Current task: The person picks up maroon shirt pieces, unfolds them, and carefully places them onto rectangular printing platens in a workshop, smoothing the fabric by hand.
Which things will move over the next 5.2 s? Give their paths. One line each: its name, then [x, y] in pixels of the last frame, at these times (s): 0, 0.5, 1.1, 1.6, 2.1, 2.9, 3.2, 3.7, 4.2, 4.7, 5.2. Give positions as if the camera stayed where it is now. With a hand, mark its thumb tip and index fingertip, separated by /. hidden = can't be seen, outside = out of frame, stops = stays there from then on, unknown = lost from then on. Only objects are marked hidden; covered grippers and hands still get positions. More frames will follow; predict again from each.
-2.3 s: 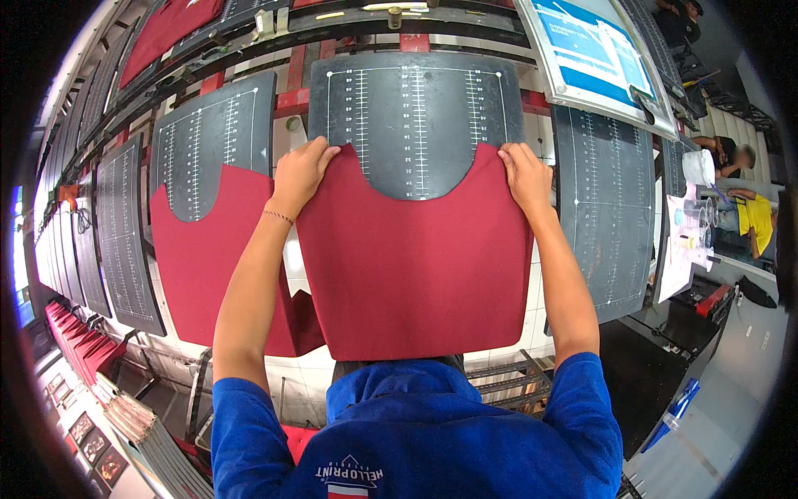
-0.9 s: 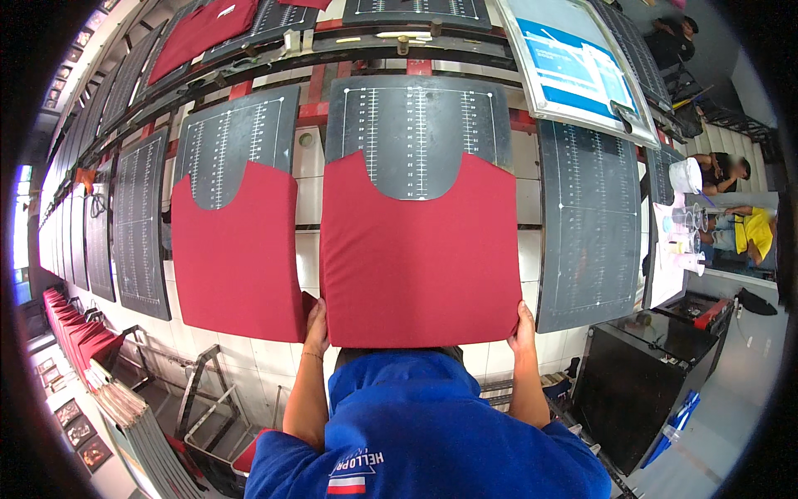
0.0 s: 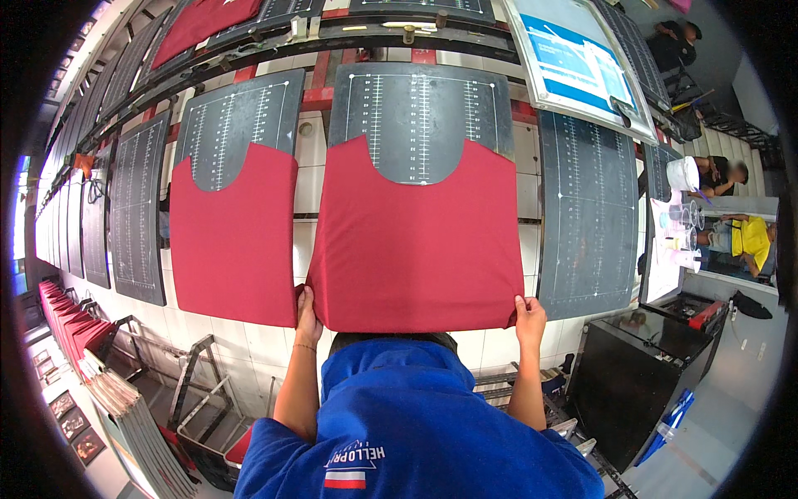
maroon shirt piece: [418, 253] [417, 252] [419, 252] [414, 253] [412, 254] [419, 248] [418, 244] [377, 234] [377, 234] hidden hidden
left hand: [306, 287]/[319, 282] [319, 173]/[340, 172] [319, 161]/[330, 160] [324, 257]/[338, 259] [318, 270]/[333, 266] [392, 218]/[370, 187] [456, 265]/[451, 232] [297, 372]/[302, 373] [218, 352]/[226, 347] [140, 336]/[146, 332] [98, 332]/[102, 333]
right hand: [520, 297]/[521, 304] [519, 172]/[504, 176] [528, 167]/[520, 170] [423, 219]/[438, 182] [335, 178]/[339, 137] [454, 303]/[460, 263] [465, 296]/[485, 260] [434, 189]/[459, 163] [192, 310]/[187, 293] [121, 298]/[124, 293] [84, 318]/[85, 315]

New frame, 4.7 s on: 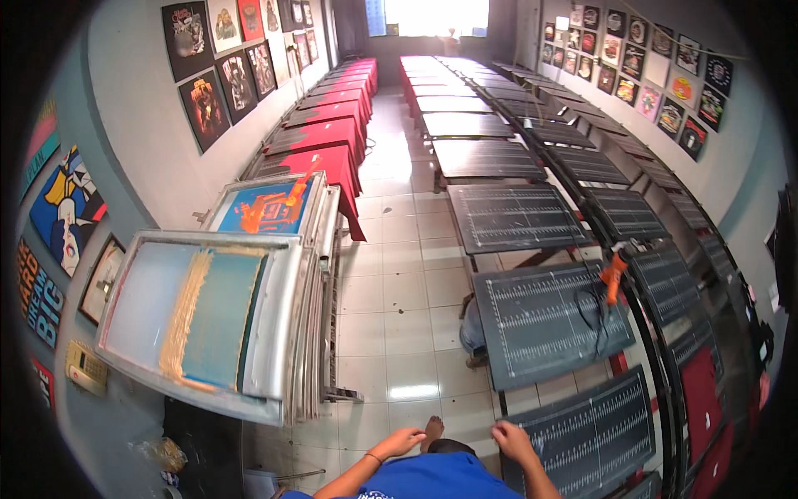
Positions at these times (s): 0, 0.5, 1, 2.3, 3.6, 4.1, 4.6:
maroon shirt piece with white logo: hidden hidden hidden [432, 92] [424, 72] [424, 61] [429, 52]
left hand: [426, 434]/[425, 430] [384, 256]/[379, 258] [338, 169]/[324, 172] [343, 112]/[334, 113] [412, 64]/[417, 67] [427, 53]/[430, 54] [422, 45]/[425, 45]
right hand: [494, 429]/[496, 425] [415, 245]/[416, 243] [432, 197]/[435, 199] [432, 99]/[437, 105] [434, 69]/[438, 74] [427, 54]/[432, 55] [436, 48]/[439, 50]

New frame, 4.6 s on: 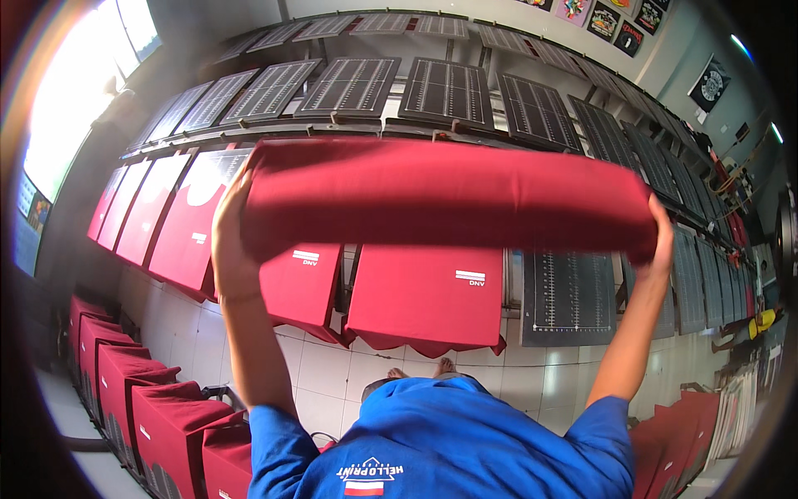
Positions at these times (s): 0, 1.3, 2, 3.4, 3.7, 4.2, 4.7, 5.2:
maroon shirt piece with white logo: [443, 193] [427, 290] [426, 291] [199, 208] [268, 259] [287, 282] [298, 285] [280, 261]
left hand: [247, 180]/[265, 157] [324, 353]/[317, 346] [326, 346]/[333, 345] [135, 221]/[145, 210] [197, 298]/[201, 296] [207, 326]/[213, 326] [211, 341]/[215, 341] [229, 272]/[227, 260]
right hand: [654, 200]/[633, 188] [509, 375]/[515, 371] [509, 366]/[502, 361] [324, 233]/[334, 218] [348, 330]/[352, 325] [370, 378]/[375, 375] [366, 387]/[367, 393] [339, 308]/[354, 307]

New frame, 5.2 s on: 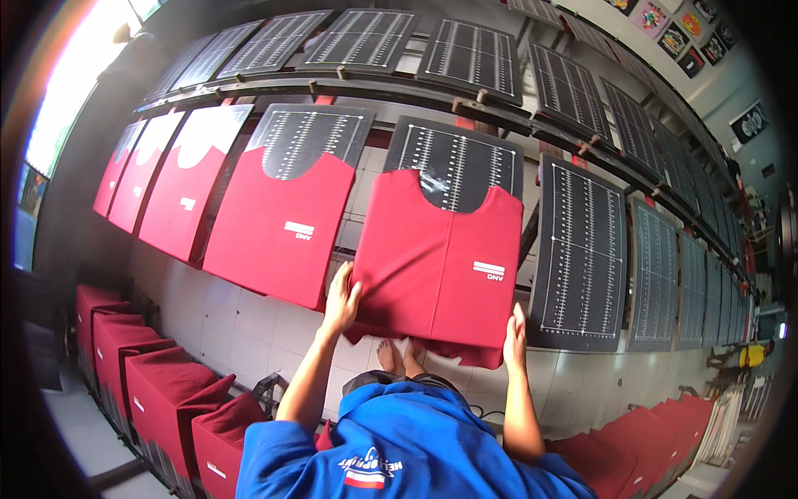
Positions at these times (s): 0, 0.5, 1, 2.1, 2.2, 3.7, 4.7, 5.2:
maroon shirt piece with white logo: [436, 272] [430, 288] [374, 254] [165, 196] [179, 205] [244, 240] [105, 168] [139, 218]
left hand: [359, 284]/[350, 265] [338, 332]/[350, 331] [244, 242]/[260, 244] [114, 200]/[124, 185] [123, 211]/[132, 199] [175, 258]/[181, 260] [86, 142]/[89, 138] [108, 230]/[113, 225]
right hand: [510, 326]/[508, 319] [507, 371]/[495, 366] [603, 362]/[597, 330] [311, 249]/[319, 235] [316, 266]/[324, 253] [359, 324]/[371, 311] [126, 107]/[141, 87] [174, 262]/[194, 255]

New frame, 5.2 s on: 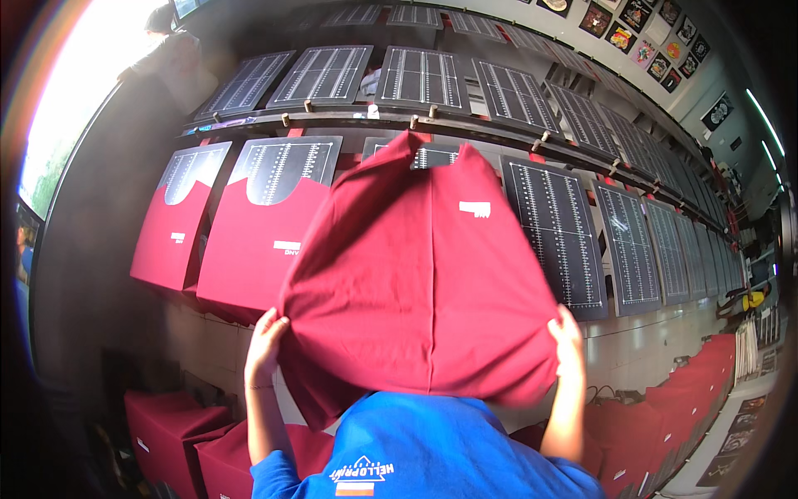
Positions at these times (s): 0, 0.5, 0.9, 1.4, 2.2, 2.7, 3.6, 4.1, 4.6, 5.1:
maroon shirt piece with white logo: [421, 287] [412, 291] [415, 264] [407, 277] [180, 224] [152, 206] [261, 249] [260, 266] [99, 253] [87, 184]
left hand: [282, 320]/[286, 308] [308, 371]/[311, 365] [336, 272]/[354, 274] [291, 329]/[299, 324] [118, 173]/[128, 168] [101, 219]/[112, 206] [204, 258]/[213, 253] [182, 313]/[191, 312] [79, 244]/[83, 224] [62, 185]/[67, 178]
right hand: [550, 321]/[556, 308] [511, 363]/[511, 358] [503, 291]/[493, 293] [529, 330]/[527, 318] [331, 133]/[326, 127] [286, 202]/[290, 202] [339, 285]/[349, 286] [338, 343]/[341, 339] [164, 253]/[178, 214] [129, 136]/[135, 130]

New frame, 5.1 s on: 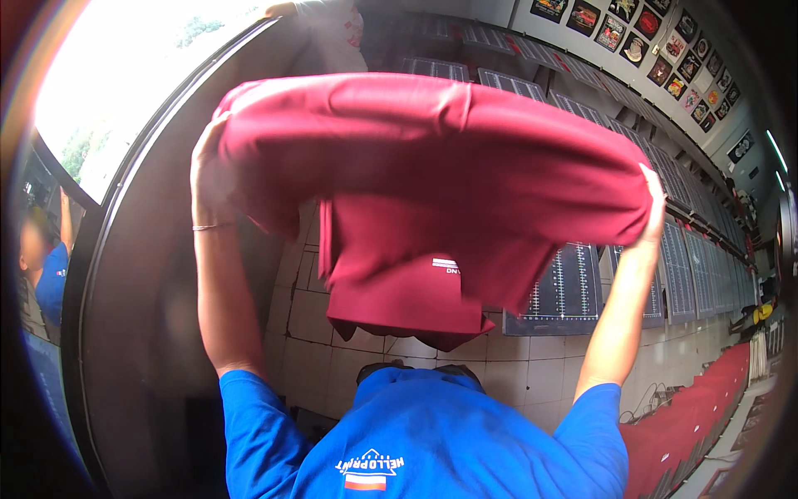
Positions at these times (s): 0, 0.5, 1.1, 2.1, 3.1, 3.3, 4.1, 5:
maroon shirt piece with white logo: [430, 156] [398, 274] [405, 267] [548, 288] [657, 303] [622, 323] [641, 310] [641, 310]
left hand: [220, 125]/[239, 113] [287, 326]/[293, 315] [309, 298]/[323, 299] [503, 269]/[506, 267] [666, 308]/[663, 310] [594, 339]/[589, 343] [635, 365]/[630, 367] [636, 432]/[620, 436]
right hand: [646, 174]/[628, 160] [521, 333]/[517, 328] [488, 320]/[495, 315] [632, 347]/[637, 302] [688, 302]/[682, 295] [629, 345]/[633, 340] [571, 449]/[562, 463] [614, 398]/[599, 394]

